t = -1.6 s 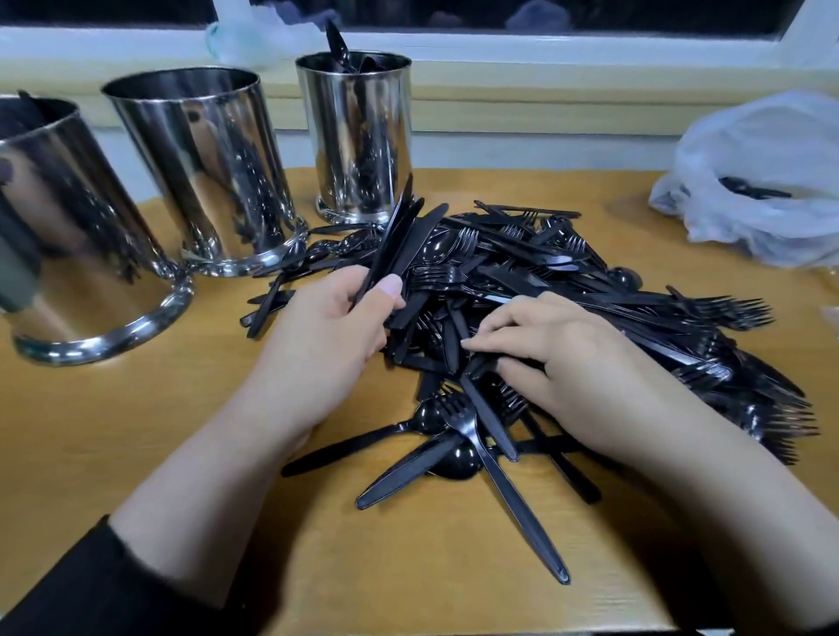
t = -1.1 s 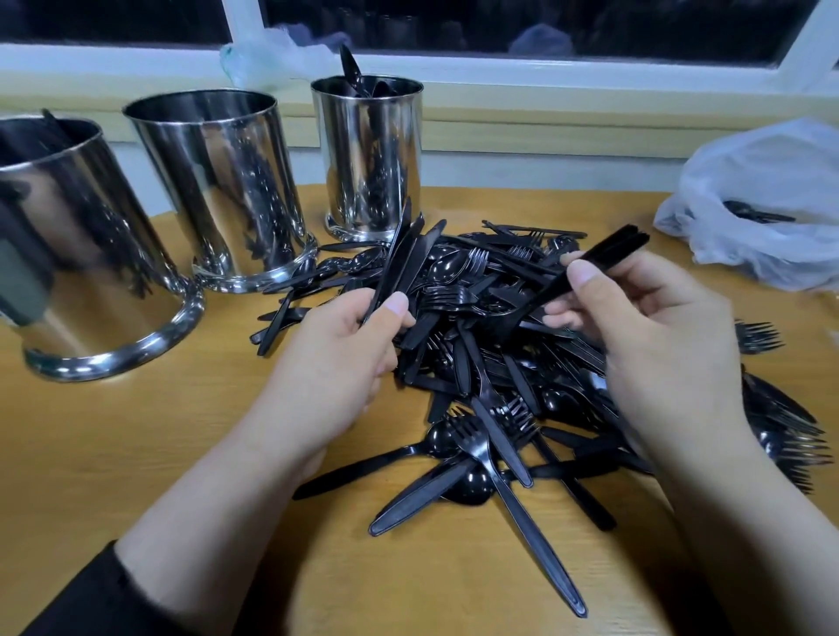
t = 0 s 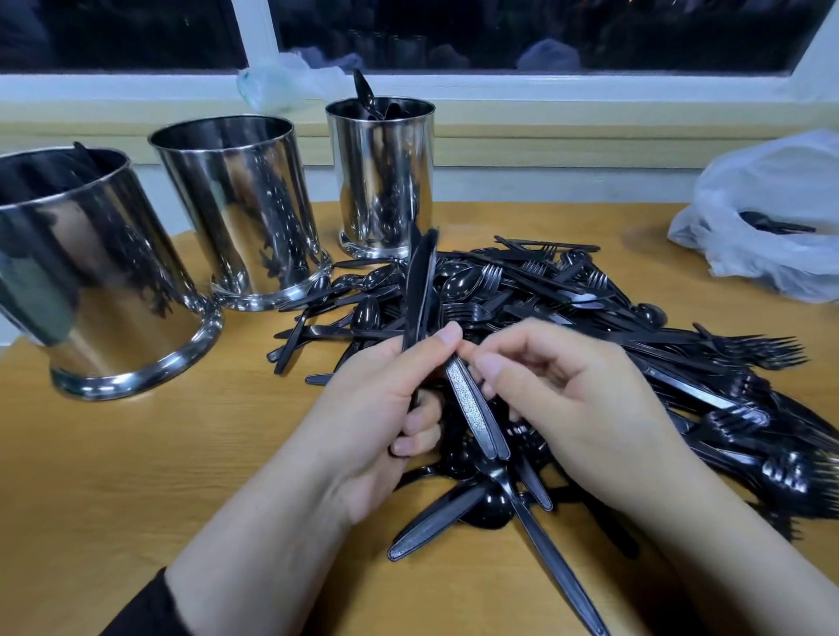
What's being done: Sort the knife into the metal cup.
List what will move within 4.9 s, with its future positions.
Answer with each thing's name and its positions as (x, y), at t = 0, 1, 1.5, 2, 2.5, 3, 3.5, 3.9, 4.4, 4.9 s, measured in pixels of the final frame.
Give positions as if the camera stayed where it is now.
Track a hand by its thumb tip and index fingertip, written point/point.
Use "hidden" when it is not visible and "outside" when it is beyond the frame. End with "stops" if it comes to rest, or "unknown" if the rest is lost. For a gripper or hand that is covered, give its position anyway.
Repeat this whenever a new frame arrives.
bunch of black plastic knives: (418, 304) (351, 299) (345, 299) (341, 298) (337, 296) (364, 311) (370, 312) (381, 314) (384, 307) (391, 304)
small stack of black plastic forks: (469, 393) (404, 334) (397, 324) (397, 321) (390, 312) (401, 333) (419, 325) (435, 332) (431, 325) (436, 334)
black plastic fork: hidden hidden (503, 322) (514, 323) (487, 299) (419, 343) hidden hidden hidden hidden
black plastic knife: hidden hidden hidden hidden hidden hidden hidden (536, 323) (494, 326) (422, 349)
left hand: (458, 332)/(471, 358) (391, 320)/(393, 357) (375, 319)/(379, 354) (377, 317)/(374, 353) (376, 314)/(395, 338) (399, 327)/(429, 356) (398, 323)/(403, 360) (415, 330)/(413, 367) (410, 323)/(418, 368) (416, 320)/(423, 376)
right hand: (481, 365)/(466, 373) (511, 295)/(508, 325) (530, 337)/(520, 307) (525, 320)/(516, 319) (492, 297)/(481, 312) (424, 349)/(430, 385) (537, 298)/(538, 306) (539, 327)/(534, 323) (510, 255)/(510, 291) (444, 293)/(448, 326)

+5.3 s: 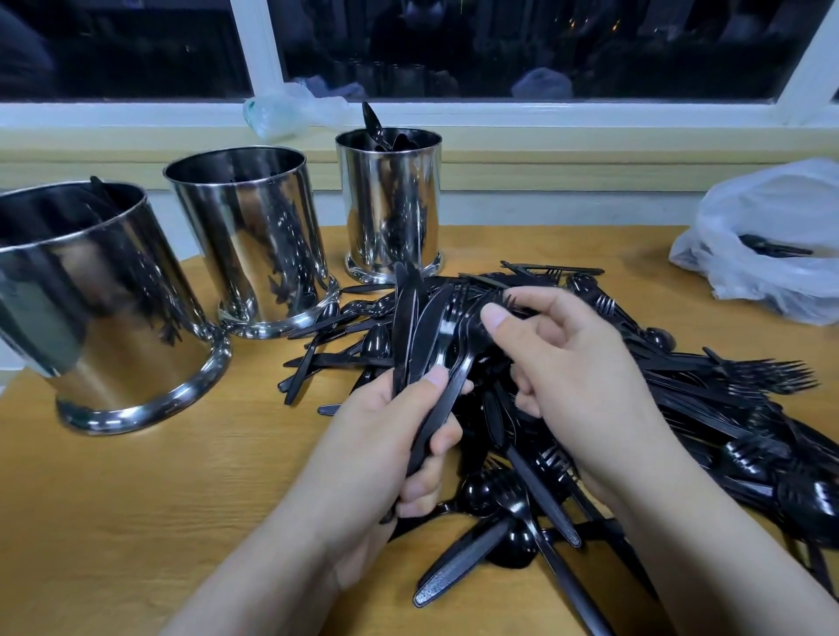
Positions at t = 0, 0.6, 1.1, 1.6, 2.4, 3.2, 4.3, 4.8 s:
bunch of black plastic knives: (410, 338) (415, 339) (375, 335) (374, 331) (383, 334) (382, 335) (384, 340) (403, 348)
small stack of black plastic forks: (458, 374) (463, 388) (432, 350) (428, 349) (435, 353) (434, 352) (439, 344) (455, 358)
black plastic fork: hidden hidden hidden hidden (553, 308) (541, 301) (445, 366) (453, 368)
left hand: (439, 365)/(459, 395) (451, 371)/(475, 403) (409, 351)/(413, 388) (405, 350)/(415, 396) (417, 352)/(421, 413) (416, 349)/(421, 413) (426, 358)/(431, 388) (437, 363)/(455, 387)
right hand: (489, 306)/(499, 298) (479, 322)/(496, 359) (554, 261)/(553, 300) (515, 354)/(508, 337) (589, 248)/(592, 257) (575, 235)/(491, 246) (477, 310)/(475, 295) (479, 311)/(484, 325)

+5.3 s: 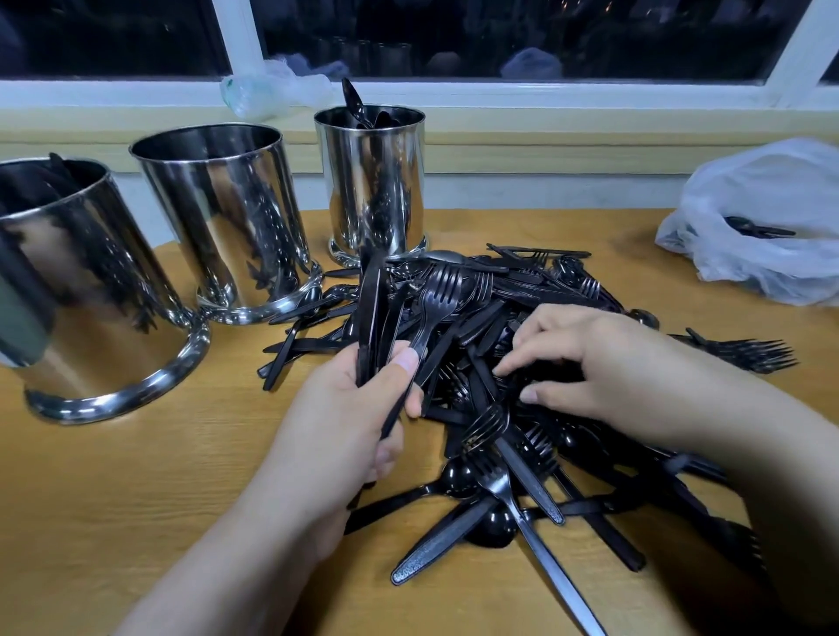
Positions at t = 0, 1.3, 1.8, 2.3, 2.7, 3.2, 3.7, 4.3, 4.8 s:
small stack of black plastic forks: (422, 338) (410, 322) (411, 318) (417, 339) (418, 339) (414, 339) (416, 337) (422, 345) (429, 345)
black plastic fork: (514, 400) (442, 332) (415, 352) hidden hidden hidden hidden hidden hidden
black plastic fork: (534, 542) (534, 542) (534, 542) (539, 568) (568, 547) (574, 513) (521, 423) (436, 363) (432, 352)
left hand: (410, 346)/(414, 401) (403, 340)/(414, 361) (395, 334)/(407, 380) (406, 355)/(415, 371) (405, 354)/(418, 366) (401, 353)/(417, 358) (404, 348)/(420, 356) (420, 355)/(442, 369) (415, 349)/(447, 367)
right hand: (515, 398)/(488, 385) (449, 324)/(444, 338) (418, 330)/(427, 355) (459, 472)/(475, 446) (468, 473)/(462, 437) (474, 452)/(462, 438) (501, 340)/(507, 359) (472, 296)/(475, 304) (448, 291)/(437, 298)

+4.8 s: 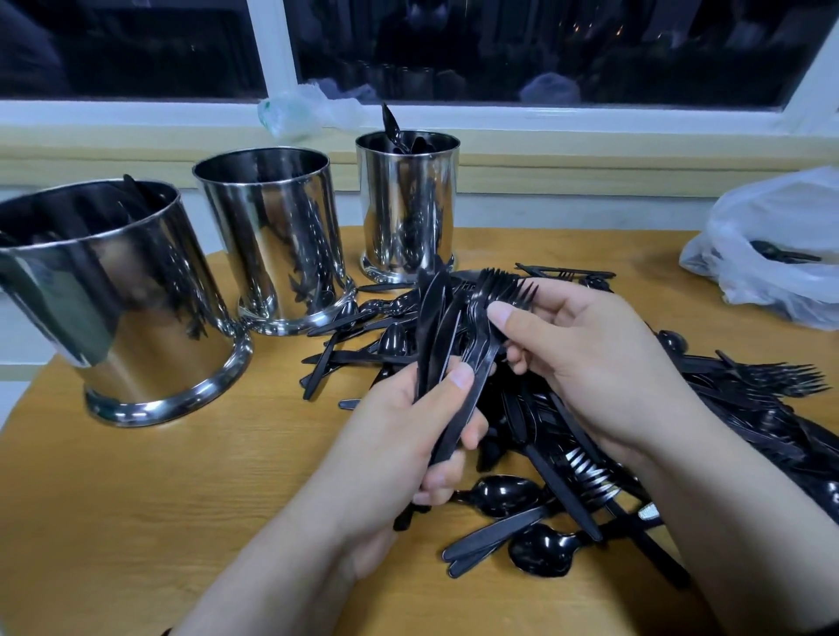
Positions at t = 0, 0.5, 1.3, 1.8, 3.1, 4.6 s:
bunch of black plastic knives: (435, 344) (408, 316) (299, 223) (238, 222) (114, 162) hidden
small stack of black plastic forks: (475, 361) (443, 342) (418, 21) (295, 125) hidden hidden
left hand: (464, 364)/(492, 382) (432, 336)/(479, 355) (327, 236)/(351, 270) (272, 235)/(292, 281) (121, 249)/(178, 282) (489, 499)/(476, 464)
right hand: (493, 310)/(482, 316) (448, 273)/(457, 301) outside (283, 62)/(315, 94) (79, 42)/(142, 78) (597, 378)/(579, 406)

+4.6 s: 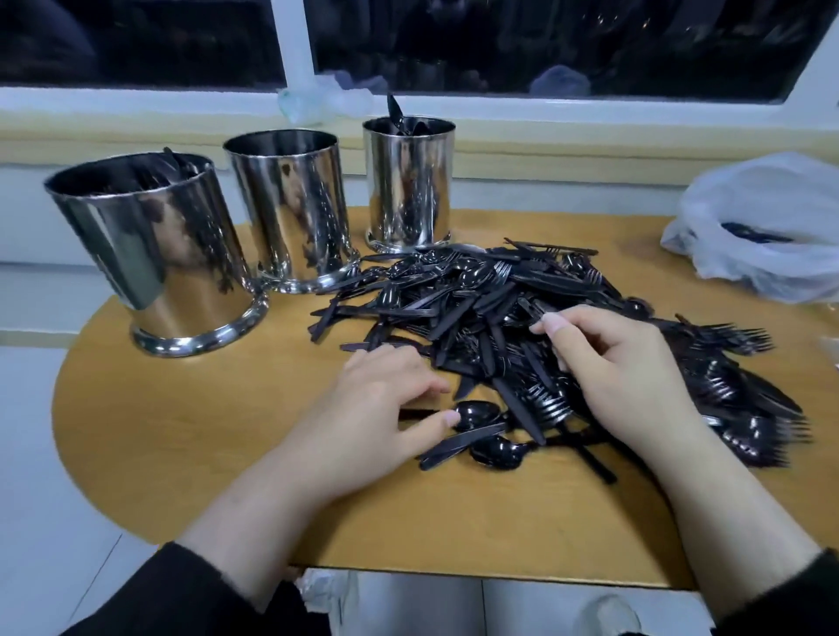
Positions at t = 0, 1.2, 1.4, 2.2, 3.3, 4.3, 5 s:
black plastic spoon: (430, 414) (399, 351) (405, 340) (517, 354) (473, 257) (491, 262) (480, 246)
black plastic spoon: (544, 443) (549, 457) (560, 418) (538, 363) (473, 257) (491, 262) (480, 246)
black plastic knife: hidden hidden hidden hidden (572, 340) (572, 263) (508, 253)
left hand: (456, 409)/(451, 392) (408, 359)/(417, 364) (405, 347)/(423, 367) (513, 312)/(548, 351) (477, 266)/(501, 270) (493, 262)/(520, 285) (502, 251)/(526, 265)
right hand: (546, 315)/(531, 338) (550, 467)/(559, 463) (571, 429)/(576, 435) (553, 377)/(543, 389) (578, 347)/(566, 334) (643, 252)/(642, 229) (530, 319)/(536, 316)

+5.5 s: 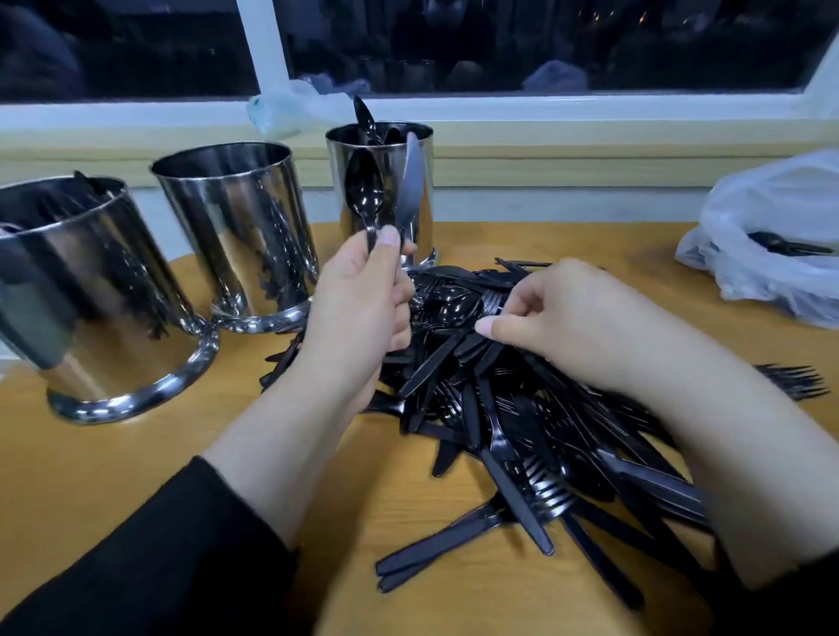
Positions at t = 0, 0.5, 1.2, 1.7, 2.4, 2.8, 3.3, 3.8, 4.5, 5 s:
black plastic spoon: (371, 229) (395, 253) (407, 251) (407, 256) (395, 227) (424, 257) (416, 261) (419, 264) (411, 267) (442, 290)
black plastic spoon: (371, 229) (395, 253) (407, 251) (407, 256) (395, 227) (424, 257) (416, 261) (419, 264) (411, 267) (442, 290)
black plastic knife: (405, 216) (428, 246) (444, 251) (445, 251) (426, 218) (455, 255) (438, 246) (442, 248) (435, 249) (465, 273)
black plastic knife: hidden hidden (509, 305) (524, 312) (488, 282) (467, 270) (451, 251) (457, 252) (451, 249) (481, 273)
black plastic knife: hidden hidden hidden hidden hidden hidden hidden (539, 312) (498, 253) (474, 321)
left hand: (390, 230)/(412, 255) (406, 259)/(431, 277) (419, 263)/(444, 282) (416, 263)/(445, 282) (403, 242)/(428, 267) (439, 274)/(437, 311) (429, 270)/(443, 302) (430, 271)/(448, 301) (424, 276)/(446, 295) (466, 302)/(478, 319)
right hand: (473, 319)/(518, 342) (460, 324)/(508, 343) (522, 316)/(535, 311) (534, 305)/(552, 321) (513, 293)/(485, 282) (525, 260)/(530, 225) (528, 329)/(538, 313) (547, 312)/(549, 317) (549, 251)/(526, 246) (515, 279)/(490, 279)

